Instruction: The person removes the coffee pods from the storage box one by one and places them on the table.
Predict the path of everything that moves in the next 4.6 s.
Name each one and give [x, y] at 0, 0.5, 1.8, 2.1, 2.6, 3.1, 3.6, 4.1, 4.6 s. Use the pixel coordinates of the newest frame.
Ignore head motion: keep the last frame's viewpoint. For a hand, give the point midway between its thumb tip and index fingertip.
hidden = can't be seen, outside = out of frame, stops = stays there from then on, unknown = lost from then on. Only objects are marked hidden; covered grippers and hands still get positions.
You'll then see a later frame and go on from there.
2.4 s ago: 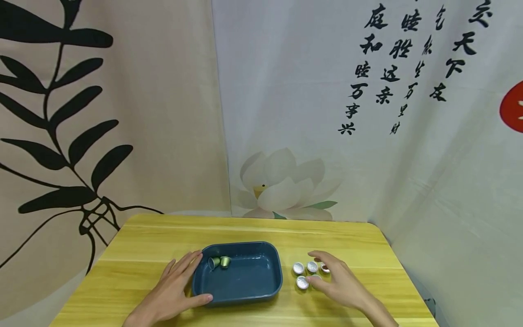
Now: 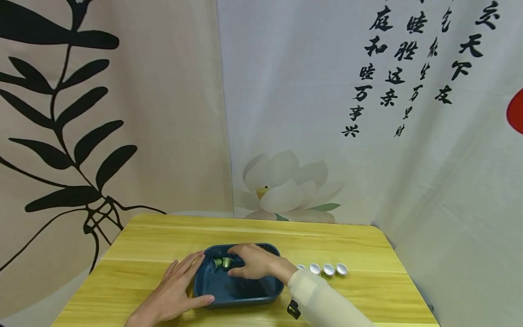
green coffee pod with white top: [226, 263] [226, 263] [233, 272] [233, 272] [234, 267] [242, 264] [251, 263] [262, 259] [279, 261]
right hand: [222, 262] [217, 265] [226, 277] [226, 276] [226, 268] [233, 266] [243, 264] [253, 262] [269, 263]

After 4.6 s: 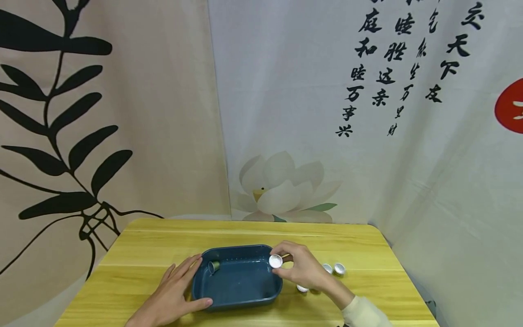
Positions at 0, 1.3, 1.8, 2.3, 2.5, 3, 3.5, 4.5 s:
green coffee pod with white top: [275, 262] [334, 270] [337, 271] [336, 276] [335, 277] [334, 281] stops
right hand: [266, 264] [323, 270] [326, 272] [326, 279] [326, 281] stops

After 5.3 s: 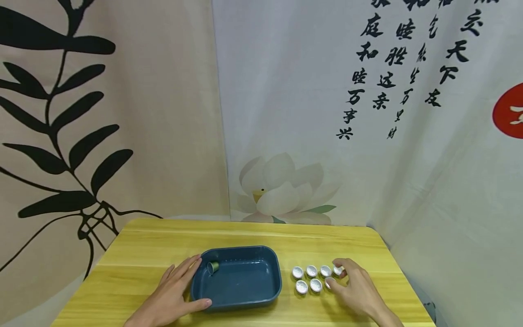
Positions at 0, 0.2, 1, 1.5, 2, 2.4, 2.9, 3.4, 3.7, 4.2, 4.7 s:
green coffee pod with white top: [213, 267] [213, 267] [213, 267] [213, 267] [213, 267] [213, 267] [213, 267] [213, 267] [215, 270] [217, 274] [218, 277]
right hand: [323, 271] [317, 266] [275, 260] [254, 262] [234, 265] [222, 265] [211, 267] [207, 269] [207, 274] [209, 280] [213, 279]

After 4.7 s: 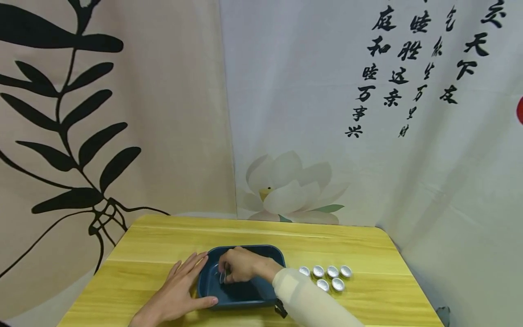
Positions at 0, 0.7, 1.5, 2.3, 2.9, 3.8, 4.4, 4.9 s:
green coffee pod with white top: [224, 275] [233, 268] [248, 271] [291, 268] [321, 267] [355, 276] [356, 284] [354, 285]
right hand: [218, 277] [226, 270] [241, 273] [282, 273] [312, 271] [344, 278] [346, 287] [344, 288]

